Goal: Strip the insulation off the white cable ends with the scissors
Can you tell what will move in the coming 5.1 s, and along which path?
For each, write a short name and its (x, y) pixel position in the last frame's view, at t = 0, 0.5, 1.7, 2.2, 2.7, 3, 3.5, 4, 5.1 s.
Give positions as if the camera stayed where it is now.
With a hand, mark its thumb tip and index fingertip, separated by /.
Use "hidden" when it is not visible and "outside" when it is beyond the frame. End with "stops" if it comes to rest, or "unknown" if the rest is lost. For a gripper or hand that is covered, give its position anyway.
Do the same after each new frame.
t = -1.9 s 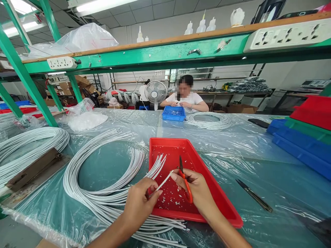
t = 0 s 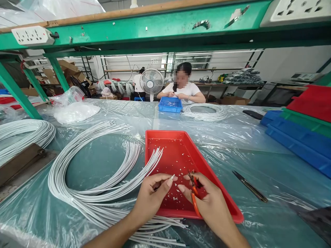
orange-handled scissors: (194, 192) (194, 202) (195, 207) stops
single white cable: (170, 179) (175, 185) (177, 190) stops
left hand: (174, 181)/(179, 179) (176, 186)/(183, 191) (180, 192)/(183, 199) (179, 191)/(185, 202) (178, 194)/(184, 196) (176, 194)/(183, 194) (175, 192)/(184, 196) (175, 193)/(181, 194) (180, 195)/(186, 200)
right hand: (181, 187)/(184, 181) (181, 199)/(201, 205) (180, 200)/(203, 206) (182, 200)/(205, 208) stops

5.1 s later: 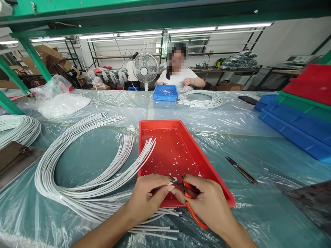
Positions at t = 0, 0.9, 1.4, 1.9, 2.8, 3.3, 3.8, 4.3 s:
orange-handled scissors: (189, 195) (188, 196) (188, 196) (194, 192) (186, 207) (183, 208) (172, 211) (173, 211)
single white cable: (171, 181) (170, 182) (171, 180) (172, 182) (160, 181) (143, 166) stops
left hand: (172, 188)/(178, 192) (169, 187)/(175, 189) (167, 185)/(173, 184) (168, 185)/(175, 184) (170, 182)/(179, 199) (149, 168)/(154, 175) (152, 169)/(153, 178) (153, 169)/(154, 178)
right hand: (176, 191)/(197, 196) (176, 190)/(196, 197) (175, 190)/(195, 196) (176, 187)/(175, 183) (179, 196)/(173, 196) (170, 213)/(166, 204) (171, 207)/(170, 241) unknown

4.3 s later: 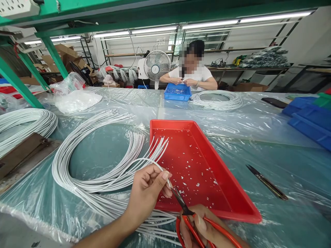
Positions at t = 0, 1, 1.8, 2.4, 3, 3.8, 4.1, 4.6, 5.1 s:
left hand: (170, 171)/(170, 180) (170, 170)/(173, 178) (170, 171)/(173, 179) (170, 172)/(173, 180) (169, 170)/(174, 176) (171, 172)/(176, 177) (173, 172)/(176, 180) (168, 169)/(173, 176) (170, 173)/(177, 178)

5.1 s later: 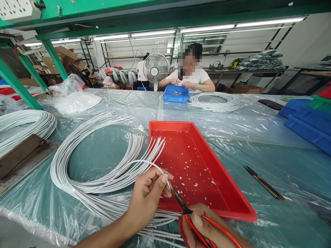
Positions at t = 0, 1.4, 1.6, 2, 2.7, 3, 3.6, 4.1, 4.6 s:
orange-handled scissors: (191, 217) (190, 216) (191, 216) (191, 215) (192, 215) (192, 215) (191, 215) (201, 208) (205, 216)
single white cable: (157, 167) (157, 167) (157, 168) (157, 167) (157, 165) (157, 166) (158, 167) (163, 173) (167, 178)
left hand: (168, 174)/(174, 179) (168, 175)/(175, 178) (168, 176)/(175, 179) (169, 174)/(176, 178) (168, 172)/(175, 178) (169, 172)/(175, 178) (171, 174)/(176, 181) (174, 176)/(180, 186) (179, 184)/(187, 189)
right hand: (188, 210)/(189, 243) (187, 214)/(188, 243) (187, 212)/(188, 240) (189, 211)/(189, 239) (182, 219)/(192, 229) (183, 216)/(188, 235) (187, 211)/(191, 241) (191, 207)/(191, 225) (181, 204)/(186, 205)

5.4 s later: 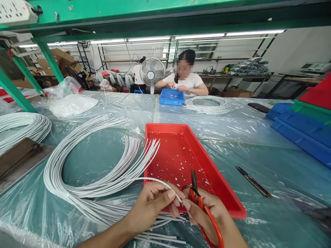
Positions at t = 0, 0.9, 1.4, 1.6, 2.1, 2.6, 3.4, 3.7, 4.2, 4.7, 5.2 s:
orange-handled scissors: (200, 205) (205, 201) (206, 201) (212, 204) (204, 202) (204, 202) (203, 203) (201, 200) (202, 196) (199, 208) (197, 207)
single white cable: (165, 183) (180, 195) (180, 193) (176, 188) (179, 190) (180, 190) (179, 189) (179, 190) (176, 188) stops
left hand: (179, 191)/(190, 202) (175, 199)/(186, 187) (179, 196)/(183, 198) (174, 192)/(178, 192) (173, 194)/(178, 191) (174, 196)/(179, 190) (173, 195)/(179, 190) (175, 195)/(180, 192) (171, 192)/(176, 192) (172, 192)/(176, 191) (173, 194)/(177, 195)
right hand: (178, 202)/(183, 208) (187, 194)/(194, 213) (185, 192)/(191, 210) (187, 191)/(187, 192) (183, 192)/(181, 191) (182, 194)/(183, 192) (179, 194)/(185, 194) (177, 194)/(187, 194) (184, 186)/(181, 190) (184, 196)/(185, 193) (188, 197)/(185, 195)

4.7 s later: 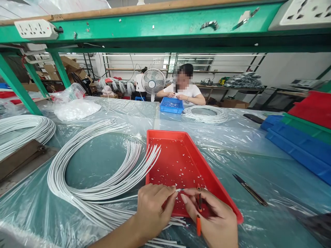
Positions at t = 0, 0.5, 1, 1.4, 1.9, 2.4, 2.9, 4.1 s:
orange-handled scissors: (199, 209) (197, 209) (196, 207) (194, 202) (192, 199) (189, 192) (189, 192) (187, 187)
single white cable: (177, 191) (178, 191) (178, 192) (179, 191) (170, 182) stops
left hand: (174, 194)/(178, 193) (175, 196)/(179, 197) (176, 195)/(178, 197) (177, 194)/(183, 192) (168, 187)/(173, 184) (167, 188)/(172, 186) (166, 188)/(170, 185) (166, 184)/(172, 184)
right hand: (185, 198)/(186, 195) (189, 199)/(186, 198) (188, 198)/(186, 195) (192, 198)/(184, 199) (182, 189)/(181, 185) (174, 185)/(173, 184) (171, 189)/(173, 184) (170, 182)/(175, 184)

